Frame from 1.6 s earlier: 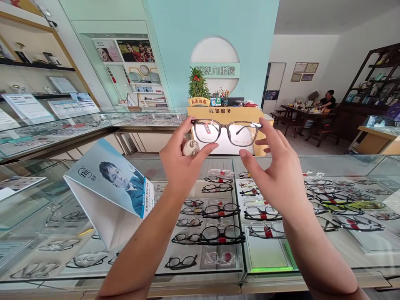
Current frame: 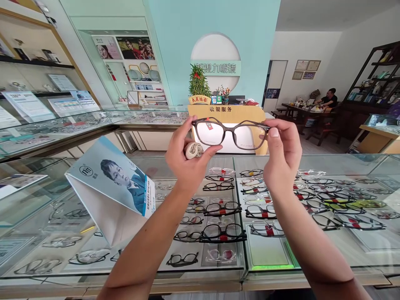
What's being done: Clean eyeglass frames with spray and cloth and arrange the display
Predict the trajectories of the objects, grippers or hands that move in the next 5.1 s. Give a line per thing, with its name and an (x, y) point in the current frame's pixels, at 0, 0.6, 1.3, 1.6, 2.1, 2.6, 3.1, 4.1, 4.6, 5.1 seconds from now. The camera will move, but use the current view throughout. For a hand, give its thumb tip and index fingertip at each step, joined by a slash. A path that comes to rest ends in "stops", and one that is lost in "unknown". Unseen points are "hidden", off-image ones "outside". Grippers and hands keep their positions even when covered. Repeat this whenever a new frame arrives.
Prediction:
gray-brown eyeglasses: (230, 133) (237, 136) (235, 138) (234, 136) (237, 141) (236, 144) (240, 143) (226, 167) (221, 191) hidden
cream cleaning cloth: (194, 151) (196, 155) (200, 153) (201, 150) (209, 153) (207, 153) (205, 147) (212, 159) (222, 182) (222, 181)
left hand: (220, 144)/(190, 117) (227, 149)/(195, 121) (224, 147)/(196, 121) (225, 145)/(202, 120) (230, 151)/(217, 125) (235, 158)/(217, 128) (228, 145)/(209, 123) (225, 166)/(222, 166) (220, 194)/(219, 192) unknown
right hand: (272, 132)/(261, 121) (277, 126)/(264, 126) (272, 135)/(263, 131) (270, 131)/(263, 128) (245, 142)/(241, 142) (242, 145)/(241, 147) (241, 145)/(242, 147) (238, 149)/(264, 167) (238, 159)/(259, 167) (240, 164)/(247, 169)

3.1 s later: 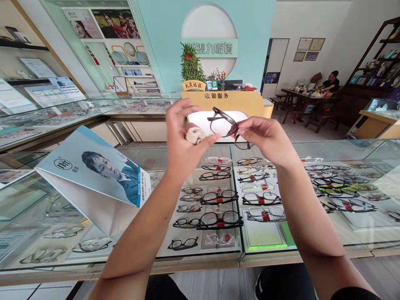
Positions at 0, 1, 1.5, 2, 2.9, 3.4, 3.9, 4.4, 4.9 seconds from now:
gray-brown eyeglasses: (231, 129) (219, 157) (217, 180) hidden hidden hidden (217, 168) stops
black eyeglasses with tag: hidden hidden hidden hidden hidden hidden (220, 153) (217, 128) (229, 135)
cream cleaning cloth: (196, 135) (206, 149) (218, 172) (218, 171) (218, 169) (215, 160) (210, 148) (191, 135) (202, 143)
left hand: (221, 132)/(199, 108) (219, 156)/(216, 156) (216, 184)/(215, 182) unknown
right hand: (235, 132)/(236, 135) (231, 137)/(260, 156) (231, 147)/(254, 156) (234, 153)/(242, 158) (223, 158)/(243, 153) (237, 153)/(247, 149) (241, 147)/(249, 144) (238, 137)/(243, 133) (240, 132)/(244, 130)

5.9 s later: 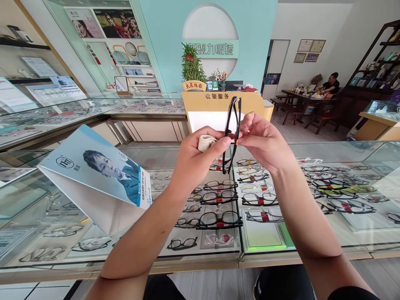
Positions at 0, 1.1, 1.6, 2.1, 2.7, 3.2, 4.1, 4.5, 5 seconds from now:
black eyeglasses with tag: (232, 135) (228, 136) (226, 136) (222, 133) (221, 135) (218, 138) (219, 131) (222, 134) (213, 130)
cream cleaning cloth: (206, 142) (206, 140) (205, 139) (202, 138) (199, 135) (196, 136) (199, 135) (204, 138) (194, 134)
left hand: (236, 140)/(222, 146) (231, 134)/(220, 143) (231, 133)/(218, 142) (227, 131)/(214, 140) (223, 133)/(212, 138) (217, 137)/(210, 141) (220, 131)/(212, 137) (227, 135)/(214, 142) (214, 129)/(206, 138)
right hand: (235, 143)/(248, 128) (241, 135)/(247, 135) (242, 135)/(246, 136) (226, 137)/(233, 132) (229, 141)/(236, 139) (235, 138)/(239, 134) (223, 136)/(239, 115) (227, 137)/(240, 111) (242, 134)/(237, 135)

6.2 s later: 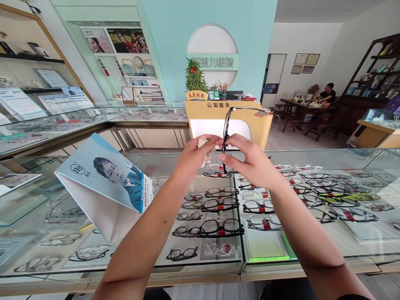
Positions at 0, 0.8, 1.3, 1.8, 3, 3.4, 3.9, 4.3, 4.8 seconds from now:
black eyeglasses with tag: (226, 140) (216, 151) (216, 150) (216, 150) (220, 149) (219, 150) (230, 152) (240, 164) (234, 168)
cream cleaning cloth: (206, 151) (204, 158) (204, 161) (204, 162) (206, 159) (205, 160) (207, 158) (191, 194) (188, 192)
left hand: (222, 138)/(218, 141) (221, 158)/(212, 160) (217, 163)/(209, 163) (217, 165)/(208, 166) (219, 158)/(212, 158) (219, 164)/(209, 162) (221, 161)/(214, 162) (205, 191)/(193, 189) (193, 168)/(181, 160)
right hand: (218, 157)/(216, 152) (215, 174)/(213, 169) (215, 180)/(216, 177) (215, 182)/(216, 178) (217, 172)/(218, 171) (215, 174)/(216, 172) (223, 165)/(225, 165) (233, 177)/(235, 178) (229, 180)/(228, 179)

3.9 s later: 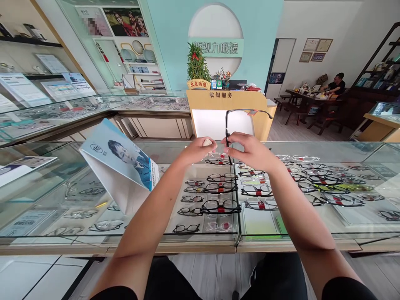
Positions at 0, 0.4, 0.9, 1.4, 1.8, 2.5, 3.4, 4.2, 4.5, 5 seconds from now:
black eyeglasses with tag: (229, 137) (238, 151) (233, 154) (236, 153) (228, 159) (223, 163) (232, 157) stops
cream cleaning cloth: (208, 143) (193, 177) (190, 175) stops
small white spray bottle: hidden (190, 156) (190, 156) (197, 152) (201, 162) (209, 166) (210, 165) (183, 155) stops
left hand: (221, 147)/(215, 149) (205, 176)/(195, 174) (194, 155)/(183, 148) (206, 153)/(202, 151) (195, 140)/(204, 166) (214, 151)/(212, 170) (213, 154)/(215, 171) (188, 159)/(185, 155) (189, 155)/(186, 150) (191, 176)/(194, 174)
right hand: (222, 149)/(225, 150) (232, 161)/(233, 164) (228, 165)/(227, 164) (234, 157)/(229, 162) (226, 164)/(223, 171) (223, 170)/(218, 179) (232, 157)/(222, 162) (238, 153)/(226, 158) stops

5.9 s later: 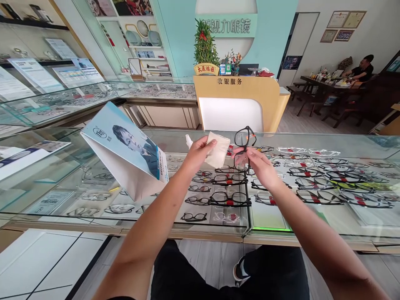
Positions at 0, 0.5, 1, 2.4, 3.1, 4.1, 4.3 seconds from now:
black eyeglasses with tag: (244, 148) (237, 154) (236, 155) (232, 159) stops
cream cleaning cloth: (217, 150) (224, 150) (230, 143) (226, 150) stops
left hand: (219, 140)/(218, 141) (220, 141)/(215, 145) (226, 146)/(221, 150) (235, 152)/(227, 158) (229, 153)/(228, 152) (225, 154)/(223, 137) (222, 145)/(221, 138)
right hand: (246, 149)/(234, 155) (237, 156)/(228, 164) (233, 158)/(227, 164) (230, 163)/(225, 173) (235, 160)/(230, 171) (231, 162)/(228, 171) (231, 163)/(225, 172)

